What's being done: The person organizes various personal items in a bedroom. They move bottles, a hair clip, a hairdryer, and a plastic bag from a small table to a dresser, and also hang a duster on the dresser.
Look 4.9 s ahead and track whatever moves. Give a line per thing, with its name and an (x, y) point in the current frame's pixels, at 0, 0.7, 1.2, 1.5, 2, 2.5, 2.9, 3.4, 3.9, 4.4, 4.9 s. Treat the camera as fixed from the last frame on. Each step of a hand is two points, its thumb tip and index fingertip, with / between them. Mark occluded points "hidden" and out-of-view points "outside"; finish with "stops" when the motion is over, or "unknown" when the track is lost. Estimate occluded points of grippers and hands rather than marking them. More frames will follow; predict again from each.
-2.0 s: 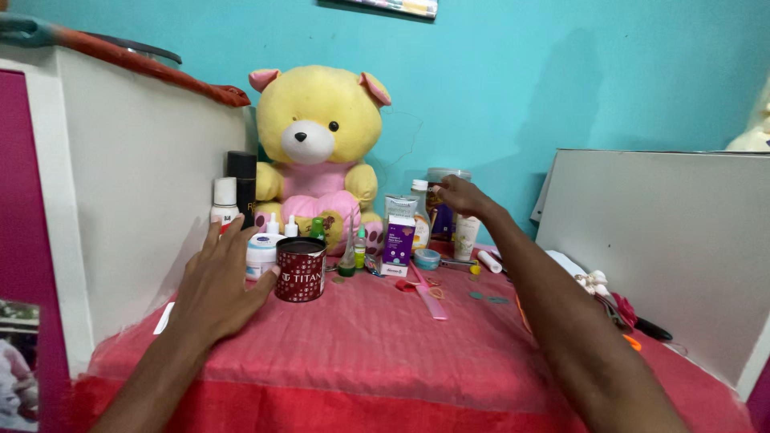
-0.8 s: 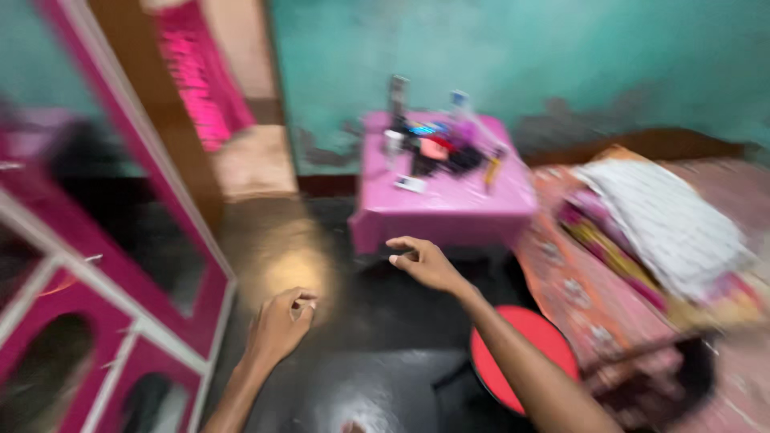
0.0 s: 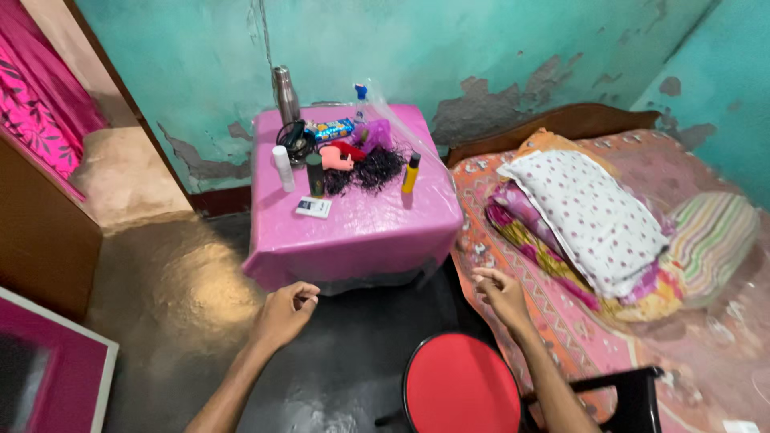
green spray can: (316, 182) (316, 182) (322, 170) (338, 140) (374, 125) (398, 126) (424, 131) (441, 128) (446, 134) (390, 135) (337, 201)
dark green can cap: (314, 162) (314, 162) (319, 156) (325, 108) (292, 91) (326, 109) (342, 105) (345, 108) (343, 113) (373, 84) (325, 157)
left hand: (311, 301)/(313, 291) (319, 178)/(317, 162) (325, 170)/(320, 153) (329, 108)/(340, 111) (294, 76)/(295, 83) (338, 102)/(341, 112) (356, 95)/(358, 104) (359, 100)/(361, 108) (358, 106)/(359, 115) (365, 67)/(374, 78) (337, 155)/(343, 153)
right hand: (481, 277)/(475, 272) (372, 162)/(371, 158) (369, 167)/(374, 161) (325, 153)/(331, 148) (367, 117)/(378, 118) (397, 108)/(417, 97) (414, 113)/(449, 94) (437, 109)/(469, 93) (441, 114)/(481, 99) (371, 121)/(416, 82) (312, 200)/(362, 129)

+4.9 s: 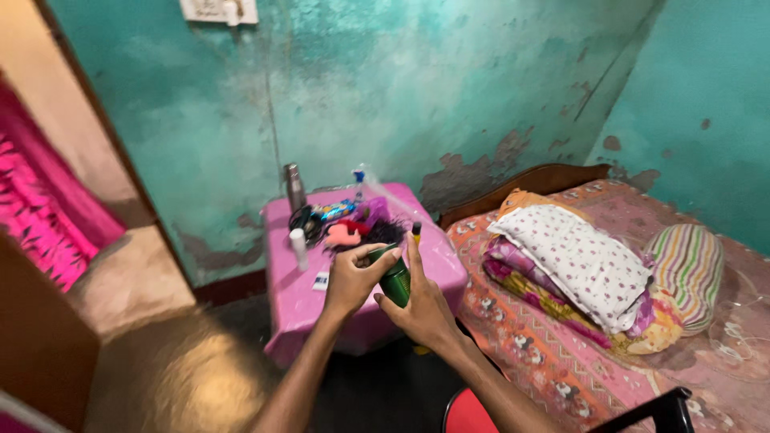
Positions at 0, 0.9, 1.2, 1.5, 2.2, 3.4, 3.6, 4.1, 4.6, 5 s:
green spray can: (401, 295) outside hidden hidden hidden hidden hidden hidden hidden hidden
dark green can cap: (384, 256) outside hidden hidden hidden hidden hidden hidden hidden hidden
white spray can: (301, 254) (301, 254) (301, 254) (301, 254) (301, 254) (301, 254) (301, 254) (310, 249) (335, 241) (369, 181)
white can cap: (297, 237) (297, 237) (297, 237) (297, 237) (297, 237) (297, 237) (297, 237) (308, 234) (321, 213) (354, 156)
left hand: (395, 253)/(395, 249) outside unknown
right hand: (377, 297)/(417, 229) outside unknown

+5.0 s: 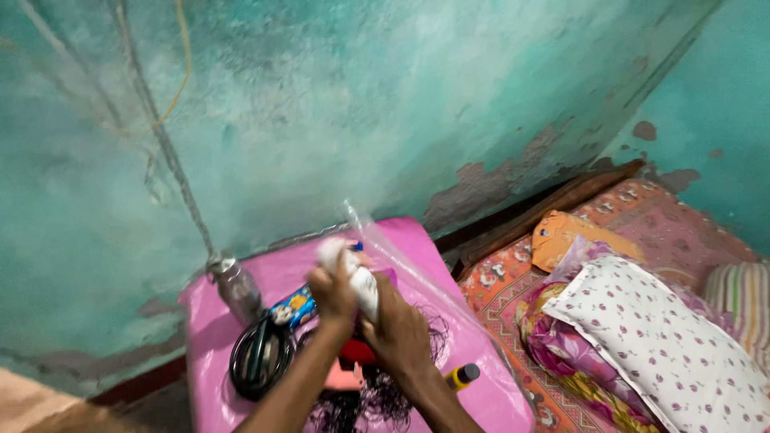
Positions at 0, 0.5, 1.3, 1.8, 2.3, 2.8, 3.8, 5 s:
white spray can: (363, 291) (470, 321) (515, 269) (445, 309) (428, 296) (427, 303) (352, 364) outside
white can cap: (334, 255) (306, 243) (328, 245) (408, 234) (418, 237) (405, 257) (339, 309) hidden
yellow bottle with black cap: (461, 378) (461, 378) (461, 378) (461, 378) (461, 378) (461, 378) (505, 343) outside
left hand: (328, 231)/(340, 238) (312, 229)/(321, 239) (339, 235)/(345, 245) (410, 225)/(417, 237) (425, 233)/(430, 247) (416, 252)/(420, 263) (350, 308)/(354, 318) unknown
right hand: (367, 322)/(378, 285) (484, 286)/(462, 283) (548, 235)/(538, 220) (436, 279)/(469, 242) (423, 256)/(457, 228) (476, 270)/(466, 261) (500, 344)/(495, 334) outside

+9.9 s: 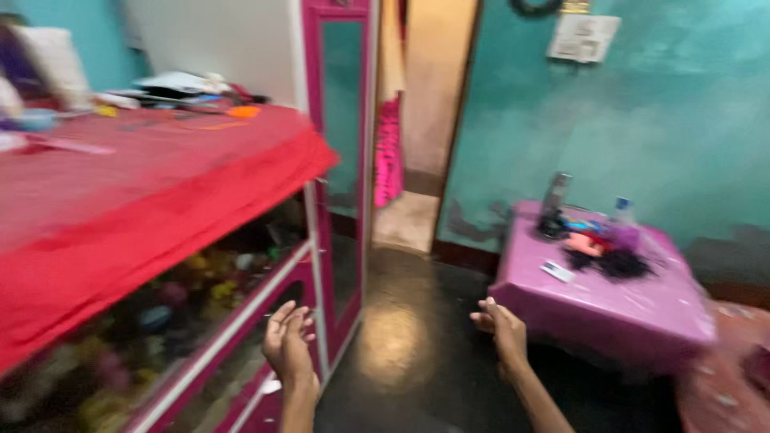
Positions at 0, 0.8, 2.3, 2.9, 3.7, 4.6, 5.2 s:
flat white and navy pack: (557, 272) (557, 272) (575, 281) (610, 188) (631, 190) (673, 211) (606, 168)
left hand: (297, 312)/(292, 303) (507, 298)/(525, 292) (556, 257)/(555, 260) (615, 178)/(619, 179) (624, 172)/(631, 174) (672, 196)/(670, 191) (601, 158)/(582, 147)
right hand: (494, 302)/(482, 304) (687, 365)/(658, 352) (576, 288)/(587, 277) (606, 192)/(622, 178) (634, 200)/(649, 191) (680, 221)/(695, 208) (626, 184)/(629, 175)

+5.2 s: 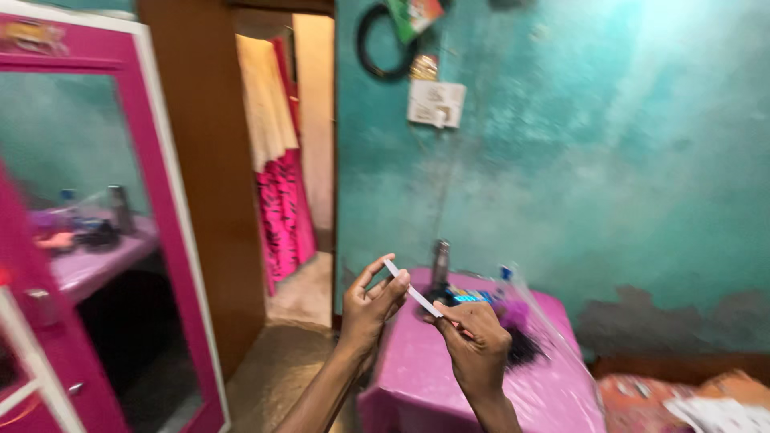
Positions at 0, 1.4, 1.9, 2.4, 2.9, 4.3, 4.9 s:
flat white and navy pack: (413, 290) outside outside hidden hidden hidden hidden
black appliance with coiled cord: (434, 298) (434, 298) (434, 298) (434, 298) (434, 298) (469, 298) (460, 313)
left hand: (402, 279)/(391, 256) outside outside (180, 121)/(177, 74) (359, 330)/(350, 299) (470, 287)/(463, 285) (472, 297)/(464, 306)
right hand: (436, 316)/(436, 304) outside outside (256, 151)/(264, 141) (444, 360)/(452, 365) (529, 310)/(533, 310) (539, 317)/(541, 318)

